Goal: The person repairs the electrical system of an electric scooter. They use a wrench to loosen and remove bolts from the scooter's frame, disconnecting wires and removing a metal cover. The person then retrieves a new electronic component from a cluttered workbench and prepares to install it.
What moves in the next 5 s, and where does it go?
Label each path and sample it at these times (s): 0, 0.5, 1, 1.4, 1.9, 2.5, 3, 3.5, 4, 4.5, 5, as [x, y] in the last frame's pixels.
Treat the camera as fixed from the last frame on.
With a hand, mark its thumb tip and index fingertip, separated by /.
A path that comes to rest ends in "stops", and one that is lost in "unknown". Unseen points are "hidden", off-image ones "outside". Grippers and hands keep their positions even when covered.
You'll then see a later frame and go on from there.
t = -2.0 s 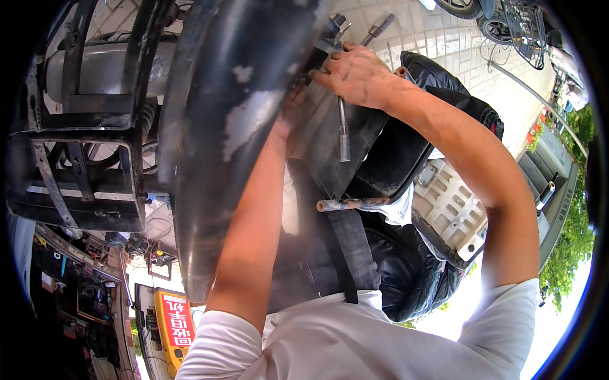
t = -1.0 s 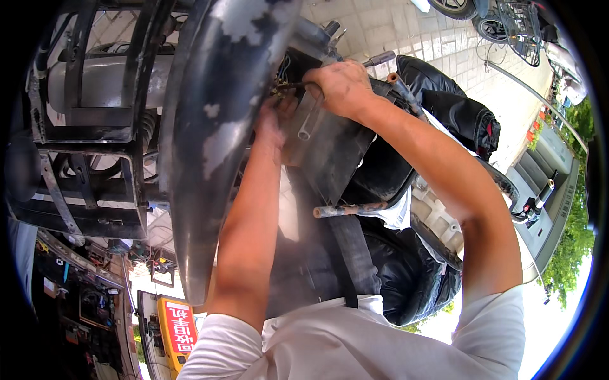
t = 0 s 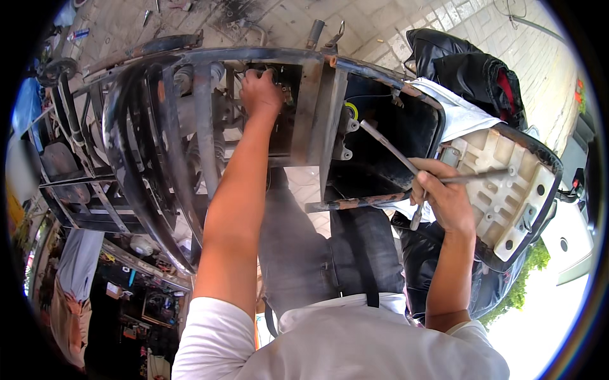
Y-shaped metal socket wrench: [425, 180] [389, 144] [399, 133] [389, 124] [395, 117] stops
left hand: [276, 87]/[271, 75] [274, 88]/[273, 80] [283, 77]/[284, 82] [277, 79]/[281, 77] [263, 108]/[257, 106] [275, 110]/[284, 106] [281, 98]/[287, 95] [277, 98]/[278, 98] [277, 99]/[276, 100] [277, 95]/[275, 97] [278, 96]/[271, 97]
right hand: [419, 172]/[409, 165] [384, 139]/[378, 140] [394, 128]/[393, 125] [383, 126]/[385, 124] [281, 85]/[285, 83] [290, 83]/[296, 82] [288, 78]/[293, 84] [291, 80]/[294, 79] [287, 81]/[293, 76] [283, 82]/[288, 84] [277, 84]/[277, 88]

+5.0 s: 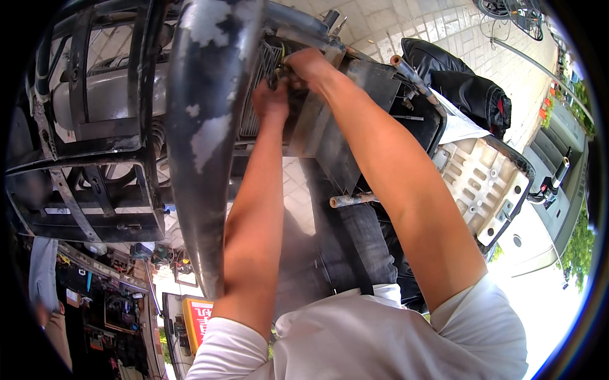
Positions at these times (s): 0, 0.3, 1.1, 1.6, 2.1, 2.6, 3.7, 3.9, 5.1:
yellow wire terminal block: [284, 72] [282, 74] [297, 75] [297, 75] [297, 75] [310, 54] [303, 54] stops
cable with white plastic connector: hidden hidden hidden [279, 144] [319, 167] [452, 87] [465, 61] [467, 57] [463, 56]
left hand: [287, 76]/[276, 77] [289, 78]/[278, 78] [255, 89]/[258, 89] [287, 141]/[286, 130] [271, 105]/[273, 91] [326, 85]/[319, 59] [283, 81]/[285, 77] [288, 87]/[292, 80] [276, 81]/[287, 73]
right hand: [288, 64]/[288, 68] [288, 68]/[286, 73] [403, 95]/[384, 87] [324, 159]/[321, 131] [335, 163]/[325, 152] [427, 79]/[414, 70] [457, 36]/[433, 36] [456, 40]/[433, 36] [458, 46]/[432, 39]

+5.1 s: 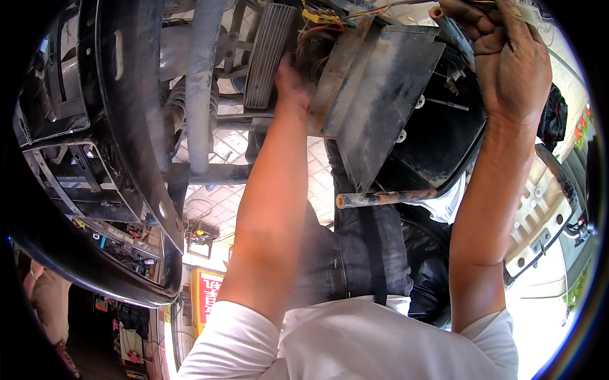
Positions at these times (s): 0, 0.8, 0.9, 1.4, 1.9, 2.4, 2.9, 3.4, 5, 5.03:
yellow wire terminal block: [323, 17] [327, 18] [322, 19] [326, 20] stops
cable with white plastic connector: [526, 14] [532, 47] [531, 35] [532, 14] [539, 26] [525, 25] [308, 168] hidden hidden hidden
left hand: [293, 49]/[307, 41] [316, 35]/[310, 21] [321, 40]/[315, 24] [319, 31]/[311, 32] [336, 15]/[323, 20] [308, 23]/[308, 25] [289, 24]/[295, 19] [296, 28]/[297, 22] [313, 19]/[325, 16] [312, 19]/[324, 17]
right hand: outside [525, 17]/[481, 1] [525, 7]/outside unknown

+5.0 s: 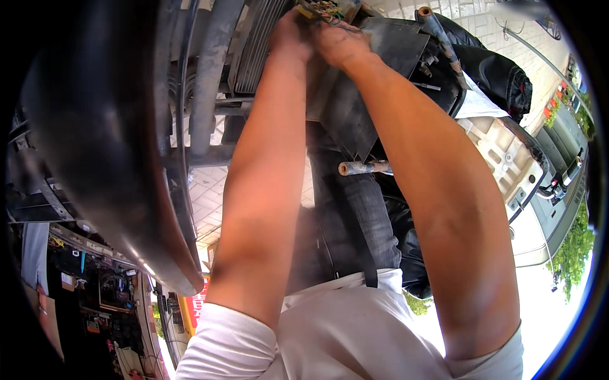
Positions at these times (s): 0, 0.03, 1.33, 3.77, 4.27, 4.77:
yellow wire terminal block: [319, 10] [314, 12] [314, 8] [290, 21] [290, 21] hidden
left hand: [291, 10]/[302, 8] [290, 11]/[301, 8] [294, 5]/[307, 1] [265, 54]/[260, 56] [273, 71]/[259, 64] outside
right hand: [312, 33]/[316, 32] [310, 32]/[315, 33] [306, 20]/[316, 18] [288, 42]/[281, 45] [355, 84]/[347, 64] [394, 131]/[375, 106]

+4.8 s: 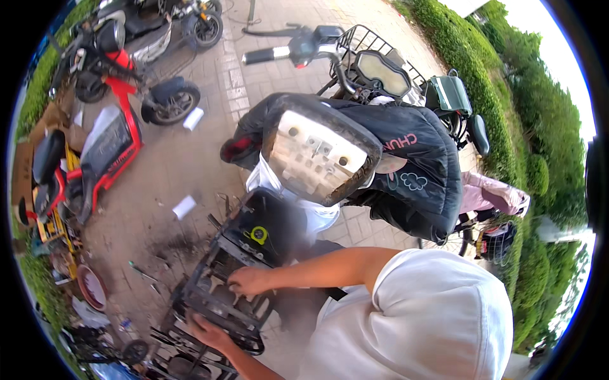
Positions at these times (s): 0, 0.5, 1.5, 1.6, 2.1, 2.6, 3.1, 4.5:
left hand: [196, 316]/[188, 312] [232, 318]/[223, 313] [236, 316]/[228, 317] [237, 314]/[228, 314] [293, 334]/[287, 330] [409, 320]/[411, 316] [380, 349]/[378, 345] outside
right hand: [233, 290]/[233, 285] [382, 84]/[386, 89] [352, 91]/[350, 93] [330, 116]/[328, 118] [280, 256]/[271, 244] [281, 364]/[269, 358] [269, 369]/[264, 366] outside

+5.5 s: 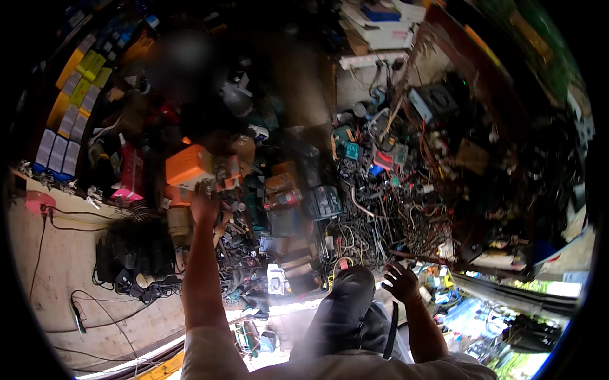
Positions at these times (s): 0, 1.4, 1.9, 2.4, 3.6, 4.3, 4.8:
left hand: [216, 192]/[206, 185] [217, 207]/[198, 207] [164, 33]/[157, 36] [165, 21]/[159, 24] [157, 39]/[150, 44] [218, 52]/[215, 59] [301, 44]/[304, 46]
right hand: [410, 267]/[394, 262] [296, 46]/[297, 52] [289, 11]/[292, 13] [260, 1]/[262, 4] [237, 41]/[239, 42] [232, 61]/[234, 61] [230, 69]/[232, 70]

